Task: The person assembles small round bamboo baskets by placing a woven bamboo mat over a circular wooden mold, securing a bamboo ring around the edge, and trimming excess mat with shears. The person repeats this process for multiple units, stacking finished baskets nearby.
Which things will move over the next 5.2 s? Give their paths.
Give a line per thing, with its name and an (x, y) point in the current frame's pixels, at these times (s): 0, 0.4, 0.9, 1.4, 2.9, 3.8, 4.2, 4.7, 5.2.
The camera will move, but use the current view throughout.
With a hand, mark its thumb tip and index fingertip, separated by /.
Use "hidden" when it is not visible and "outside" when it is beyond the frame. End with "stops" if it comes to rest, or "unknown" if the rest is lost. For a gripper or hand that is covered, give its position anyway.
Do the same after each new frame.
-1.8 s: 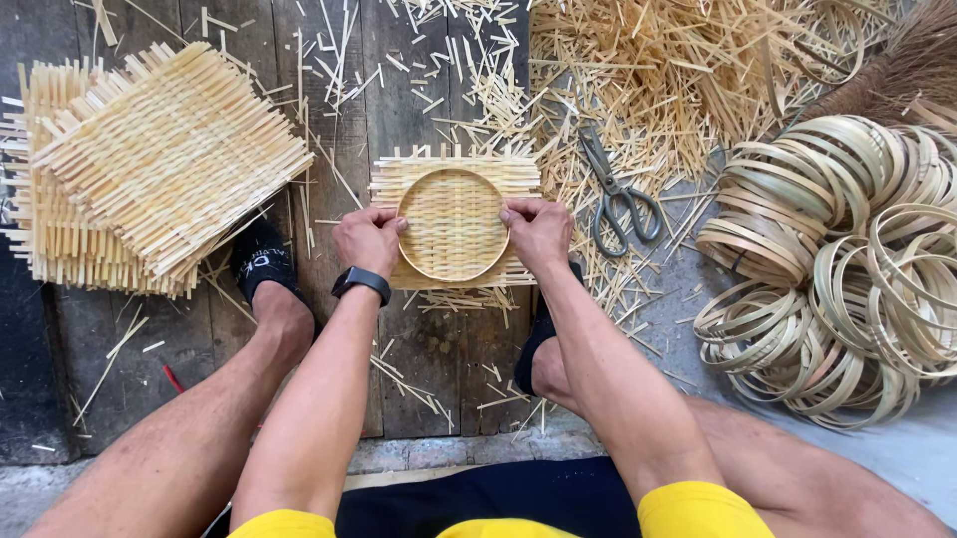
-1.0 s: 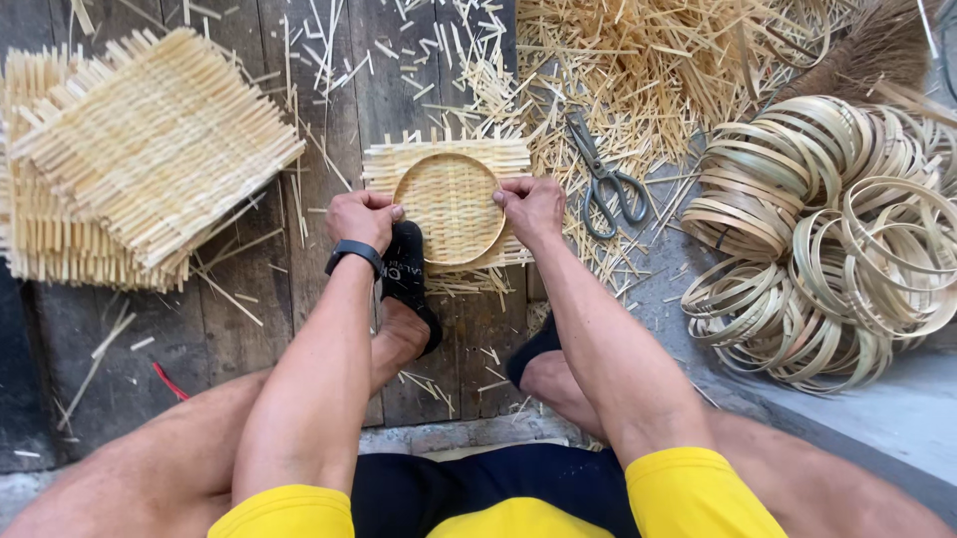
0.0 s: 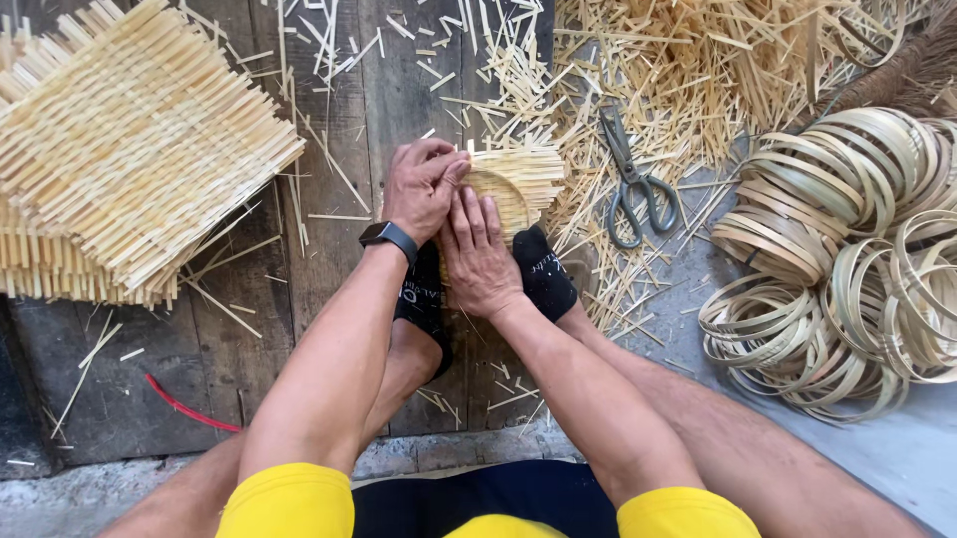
woven bamboo mat: (486, 202) (483, 205) (476, 226) (468, 220) (456, 246) (497, 235) (513, 204) (508, 205) (518, 202)
bamboo ring: (476, 221) (474, 224) (476, 228) (468, 221) (455, 243) hidden hidden hidden hidden
round wooden mold: hidden hidden hidden hidden hidden (495, 234) (517, 208) (510, 209) (520, 208)
metal shears: (630, 178) (630, 178) (630, 178) (630, 178) (630, 178) (632, 199) (641, 212) (577, 240) (617, 243)
left hand: (464, 167)/(464, 156) (463, 172)/(462, 159) (465, 167)/(464, 167) (458, 154)/(446, 169) (405, 201)/(406, 210) (474, 294)/(464, 270) (534, 246)/(517, 171) (506, 251)/(525, 182) (549, 239)/(503, 176)
right hand: (440, 267)/(442, 198) (448, 280)/(446, 208) (472, 204)/(482, 164) (477, 160)/(472, 164) (408, 189)/(441, 195) (635, 247)/(665, 218) (631, 251)/(641, 233) (564, 266)/(577, 278) (597, 266)/(610, 269)

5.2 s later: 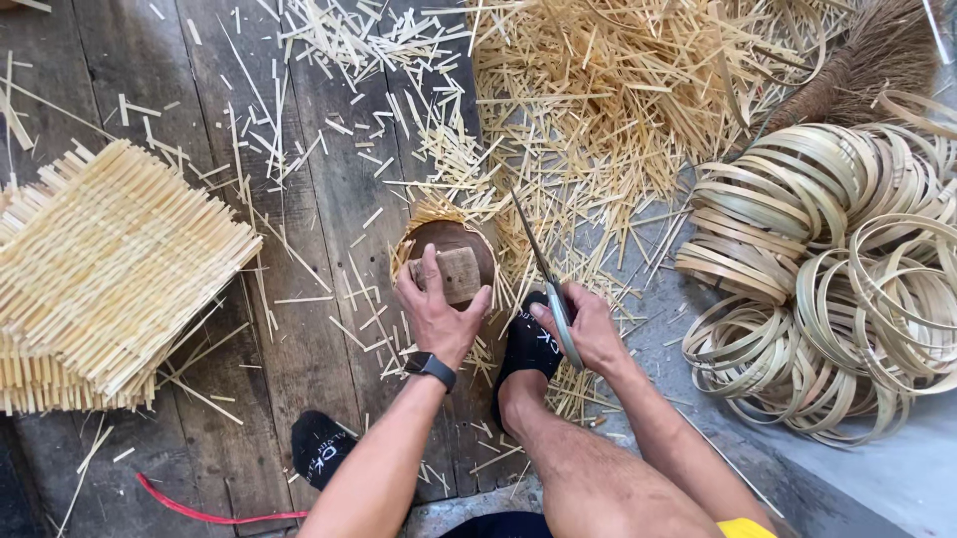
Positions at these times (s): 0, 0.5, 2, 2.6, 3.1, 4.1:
metal shears: (550, 287) (528, 310) (525, 246) (527, 247) stops
left hand: (487, 291)/(425, 243) (492, 291)/(432, 241) (460, 316)/(464, 234) (472, 303)/(435, 229) (467, 307)/(449, 224) (480, 294)/(461, 245)
right hand: (534, 312)/(552, 311) (510, 332)/(518, 350) (562, 258)/(569, 252) (559, 250)/(569, 254) (550, 259)/(573, 243) (541, 270)/(570, 242)

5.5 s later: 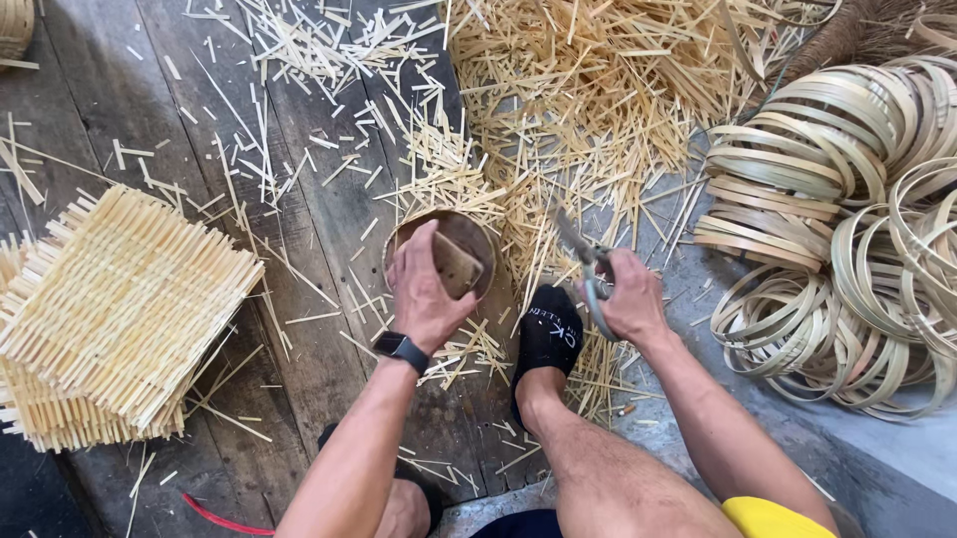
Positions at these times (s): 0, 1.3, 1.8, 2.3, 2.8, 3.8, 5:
bamboo ring: (440, 260) (453, 278) (454, 277) (453, 276) (477, 294) (469, 296) (451, 276)
round wooden mold: (444, 262) (455, 278) (455, 277) (455, 277) (476, 300) (471, 298) (454, 276)
metal shears: (588, 262) (534, 247) (540, 244) (562, 214) (602, 209) (602, 209) (595, 212)
left hand: (475, 293)/(431, 218) (475, 312)/(445, 243) (478, 313)/(469, 249) (480, 313)/(474, 250) (470, 252)/(463, 245) (433, 304)/(427, 295) (477, 305)/(452, 243)
right hand: (578, 283)/(603, 271) (566, 253)/(578, 248) (570, 249)/(576, 244) (575, 233)/(597, 233) (511, 276)/(517, 260) (511, 287)/(518, 275) (609, 273)/(617, 253)

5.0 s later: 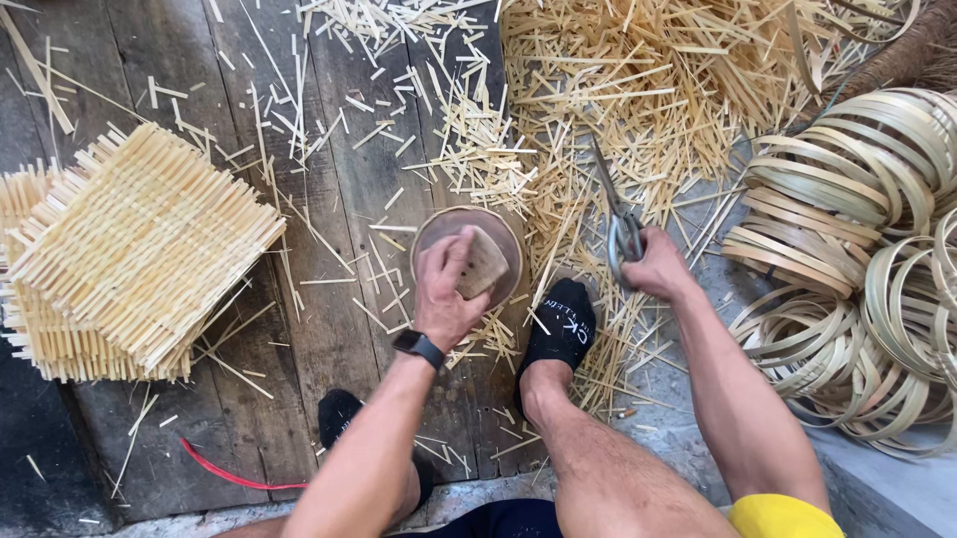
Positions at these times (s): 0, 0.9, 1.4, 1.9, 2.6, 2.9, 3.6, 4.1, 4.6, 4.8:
bamboo ring: (467, 260) (476, 267) (483, 269) (495, 272) (496, 270) (490, 275) (489, 271) (500, 254) stops
round wooden mold: (470, 260) (473, 271) (480, 273) (490, 280) (496, 270) (496, 291) (494, 282) (511, 255) stops
metal shears: (618, 212) (564, 232) (589, 214) (636, 200) stops
left hand: (489, 293)/(471, 226) (464, 317)/(497, 254) (489, 281)/(481, 230) (490, 235)/(486, 217) (456, 246)/(453, 232) (477, 265)/(481, 238) (472, 265)/(469, 239) (488, 240)/(482, 211) (488, 233)/(482, 208) (479, 227)/(478, 211)
right hand: (625, 276)/(635, 257) (580, 245)/(599, 235) (599, 235)/(623, 233) (524, 256)/(524, 247) (530, 248)/(534, 231) (505, 276)/(494, 226) (497, 271)/(542, 205) (488, 271)/(538, 232) (492, 268)/(518, 239) (487, 271)/(519, 238)

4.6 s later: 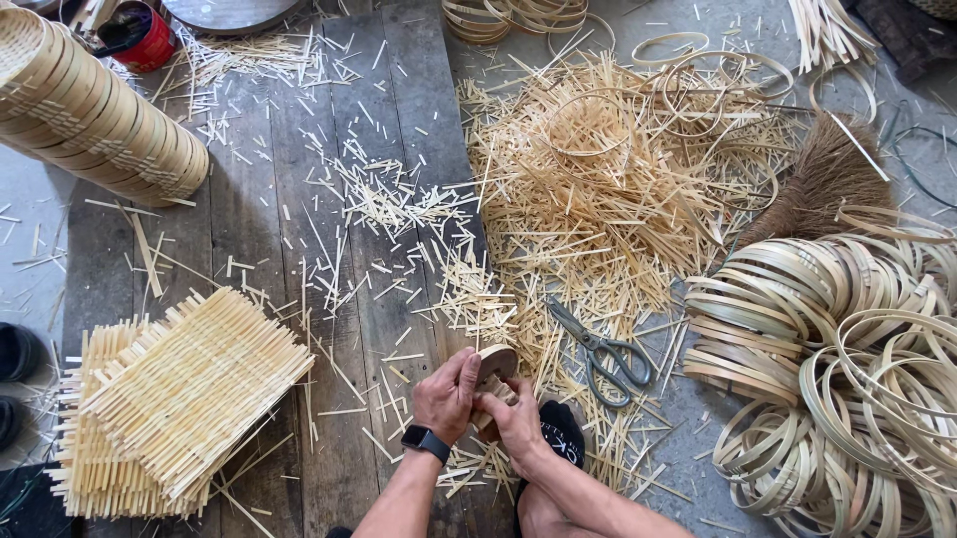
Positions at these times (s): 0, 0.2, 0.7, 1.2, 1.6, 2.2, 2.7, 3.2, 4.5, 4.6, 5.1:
woven bamboo mat: hidden hidden (444, 392) (419, 378) (263, 111) stops
bamboo ring: (486, 378) (483, 381) (444, 392) (419, 378) (263, 111) stops
round wooden mold: (493, 383) (491, 385) (487, 410) (540, 397) (491, 398) (444, 387) (442, 384) hidden hidden hidden hidden
woven bamboo mat: (197, 395) (197, 395) (197, 395) (197, 395) (197, 395) (189, 380) (185, 373) (415, 370) (440, 373) stops
bamboo ring: hidden hidden hidden hidden hidden hidden hidden hidden (852, 336) (854, 323) (573, 470)
left hand: (475, 360)/(470, 349) (468, 359)/(468, 353) (408, 362)/(421, 388) (390, 399)/(388, 402) (461, 377)/(475, 398) (250, 414)/(211, 375) (225, 415)/(216, 383) (401, 427)/(428, 404) (321, 376)/(295, 372) (333, 376)/(303, 365) (502, 389)/(509, 370)
right hand: (481, 398)/(501, 381) (476, 400)/(502, 380) (489, 419)/(494, 391) (548, 400)/(551, 382) (517, 395)/(496, 381) (490, 393)/(487, 411) (495, 396)/(488, 408) (519, 359)/(486, 369) (828, 358)/(833, 346) (833, 353)/(830, 347) (530, 395)/(522, 374)

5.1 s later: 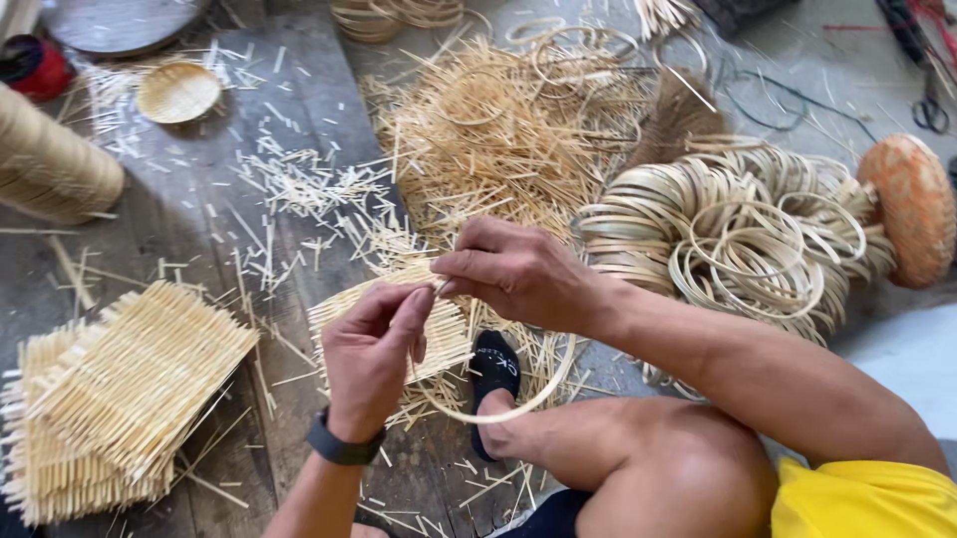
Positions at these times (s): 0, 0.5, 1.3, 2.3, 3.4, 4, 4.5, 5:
woven bamboo mat: (389, 329) (389, 329) (389, 329) (389, 329) (389, 329) (378, 309) (367, 310) (376, 324)
bamboo ring: (490, 347) (424, 397) (365, 343) (388, 336) (388, 331) (393, 337) (382, 326) (389, 339)
left hand: (424, 295)/(430, 282) (290, 290)/(330, 354) (299, 295)/(294, 331) (344, 345)/(336, 341) (343, 343)/(335, 340) (374, 298)/(376, 294) (369, 287)/(371, 291) (368, 292)/(370, 311)
right hand: (448, 295)/(438, 277) (347, 350)/(342, 338) (399, 258)/(428, 291) (426, 313)/(428, 303) (429, 309)/(431, 302) (396, 383)/(367, 323) (365, 306)/(369, 270) (383, 279)/(385, 293)

